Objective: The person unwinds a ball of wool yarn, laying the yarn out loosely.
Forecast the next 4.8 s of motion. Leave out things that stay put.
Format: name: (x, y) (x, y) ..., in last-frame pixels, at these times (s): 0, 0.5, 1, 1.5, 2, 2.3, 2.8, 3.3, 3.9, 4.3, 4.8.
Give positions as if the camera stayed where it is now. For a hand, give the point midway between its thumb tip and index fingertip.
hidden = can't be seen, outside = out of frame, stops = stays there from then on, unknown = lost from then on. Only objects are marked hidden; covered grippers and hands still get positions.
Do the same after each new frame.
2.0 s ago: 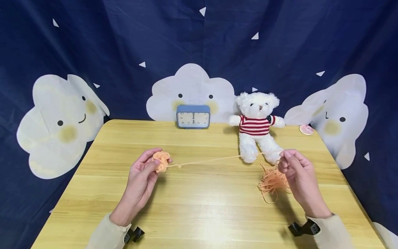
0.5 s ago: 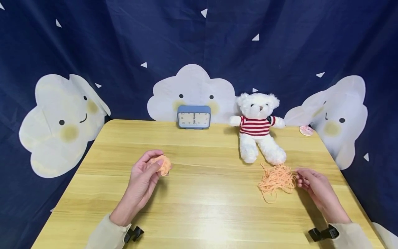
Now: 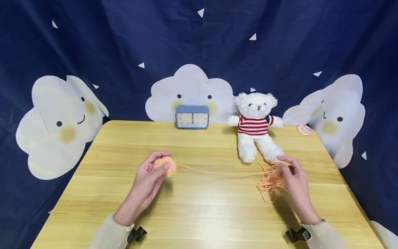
small peach yarn ball: (166, 166) (172, 169) (172, 169) (168, 165) (170, 166) (164, 165) (162, 164) (158, 162) (156, 161) (161, 162) (165, 162)
left hand: (168, 160) (175, 165) (175, 167) (172, 164) (169, 164) (165, 160) (163, 160) (159, 158) (156, 157) (162, 159) (166, 158)
right hand: (277, 162) (212, 173) (211, 180) (234, 170) (245, 169) (256, 164) (280, 156) (291, 157) (294, 166) (284, 166) (260, 160)

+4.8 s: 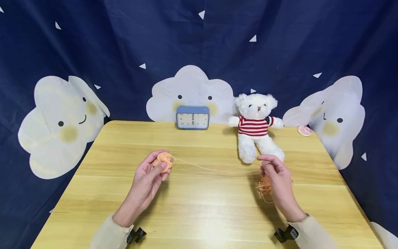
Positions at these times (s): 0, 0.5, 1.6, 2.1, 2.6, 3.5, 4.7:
small peach yarn ball: (165, 162) (166, 163) (166, 164) (161, 165) (160, 165) (152, 161) (157, 158)
left hand: (166, 158) (168, 160) (167, 162) (163, 163) (161, 163) (149, 158) (153, 155)
right hand: (260, 161) (207, 167) (247, 159) (268, 153) (290, 152) (308, 162) (260, 165)

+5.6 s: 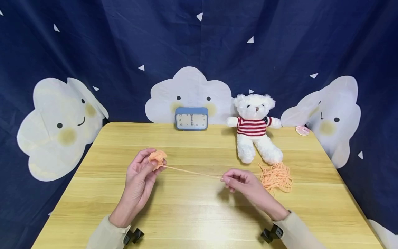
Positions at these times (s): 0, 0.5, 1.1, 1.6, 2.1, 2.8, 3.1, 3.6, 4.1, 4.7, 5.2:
right hand: (223, 182) (253, 177) (288, 169) (300, 169) (296, 174) (250, 166) (214, 174) (227, 182) (244, 176) (263, 165) (286, 159)

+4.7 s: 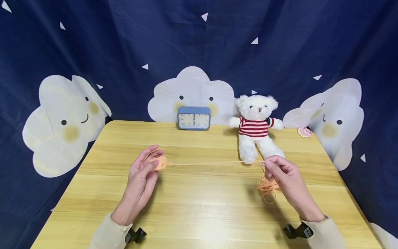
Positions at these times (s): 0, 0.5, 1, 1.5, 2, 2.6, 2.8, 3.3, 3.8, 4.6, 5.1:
small peach yarn ball: (160, 163) (161, 165) (166, 173) (160, 165) (151, 158) (161, 159) (162, 158) (164, 158) (162, 156) (159, 160) (154, 158)
left hand: (157, 153) (162, 158) (169, 165) (163, 160) (153, 152) (161, 153) (162, 154) (165, 155) (164, 153) (160, 153) (156, 153)
right hand: (265, 166) (288, 160) (304, 154) (312, 156) (303, 166) (292, 165) (274, 163) (219, 170) (219, 178) (274, 163) (295, 166)

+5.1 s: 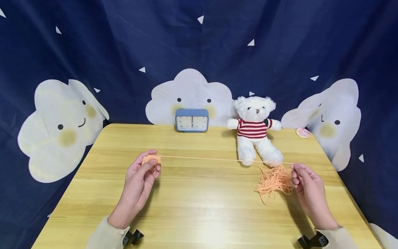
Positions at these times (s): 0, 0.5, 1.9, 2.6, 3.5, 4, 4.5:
small peach yarn ball: (152, 161) (149, 161) (160, 163) (169, 166) (159, 162) (153, 161) (148, 162)
left hand: (154, 156) (150, 157) (163, 160) (171, 164) (158, 159) (152, 157) (149, 157)
right hand: (294, 167) (299, 168) (266, 159) (201, 173) (240, 166) (257, 164) (270, 162)

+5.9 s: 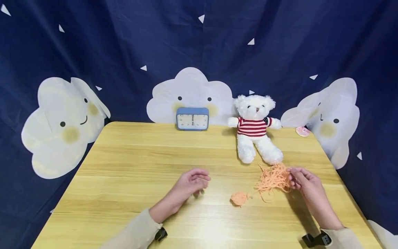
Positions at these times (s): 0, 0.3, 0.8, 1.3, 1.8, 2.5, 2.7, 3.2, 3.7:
small peach yarn ball: (239, 199) (239, 199) (239, 197) (234, 187) (202, 165) (197, 162) (200, 163) (203, 164) (197, 170)
left hand: (206, 180) (229, 189) (243, 198) (236, 191) (204, 163) (197, 162) (201, 162) (203, 162) (198, 167)
right hand: (288, 170) (287, 171) (287, 172) (291, 171) (301, 172) (269, 162) (240, 163) (231, 172) (253, 163)

